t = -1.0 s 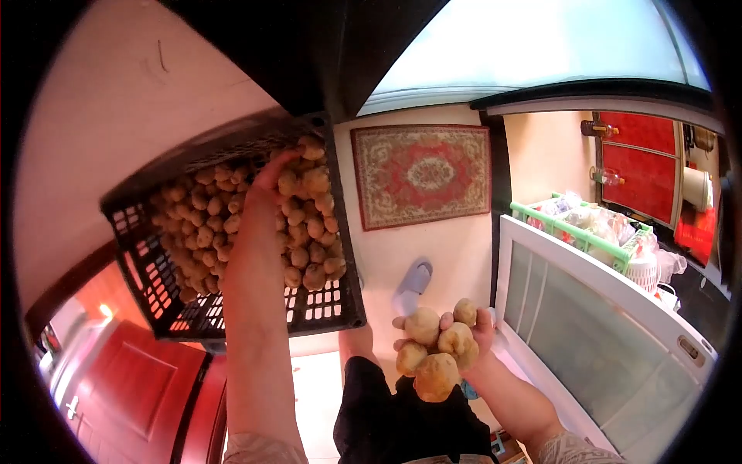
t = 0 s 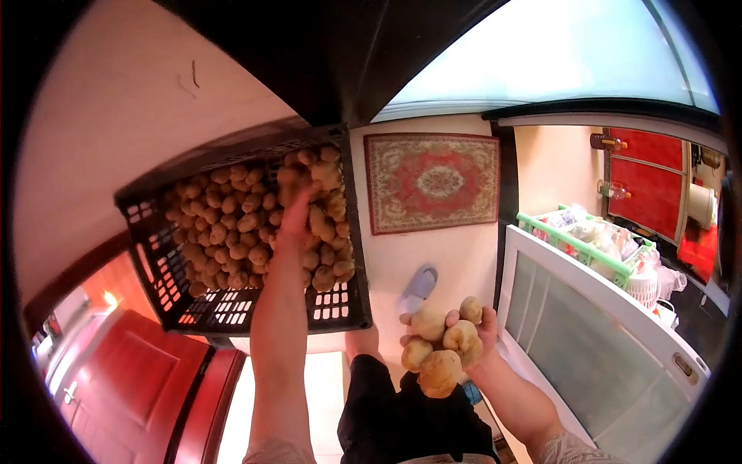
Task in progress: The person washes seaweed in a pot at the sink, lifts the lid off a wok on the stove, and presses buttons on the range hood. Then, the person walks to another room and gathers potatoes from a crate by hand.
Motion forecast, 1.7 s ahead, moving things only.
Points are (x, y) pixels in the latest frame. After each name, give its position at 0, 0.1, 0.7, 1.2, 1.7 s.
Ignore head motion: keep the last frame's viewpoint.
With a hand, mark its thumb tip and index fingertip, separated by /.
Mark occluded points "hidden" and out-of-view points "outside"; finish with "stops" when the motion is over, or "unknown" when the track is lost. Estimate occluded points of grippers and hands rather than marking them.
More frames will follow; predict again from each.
right hand: (483, 307)/(449, 322) (486, 307)/(452, 321) (489, 304)/(449, 318) (487, 305)/(447, 317) (480, 298)/(433, 310)

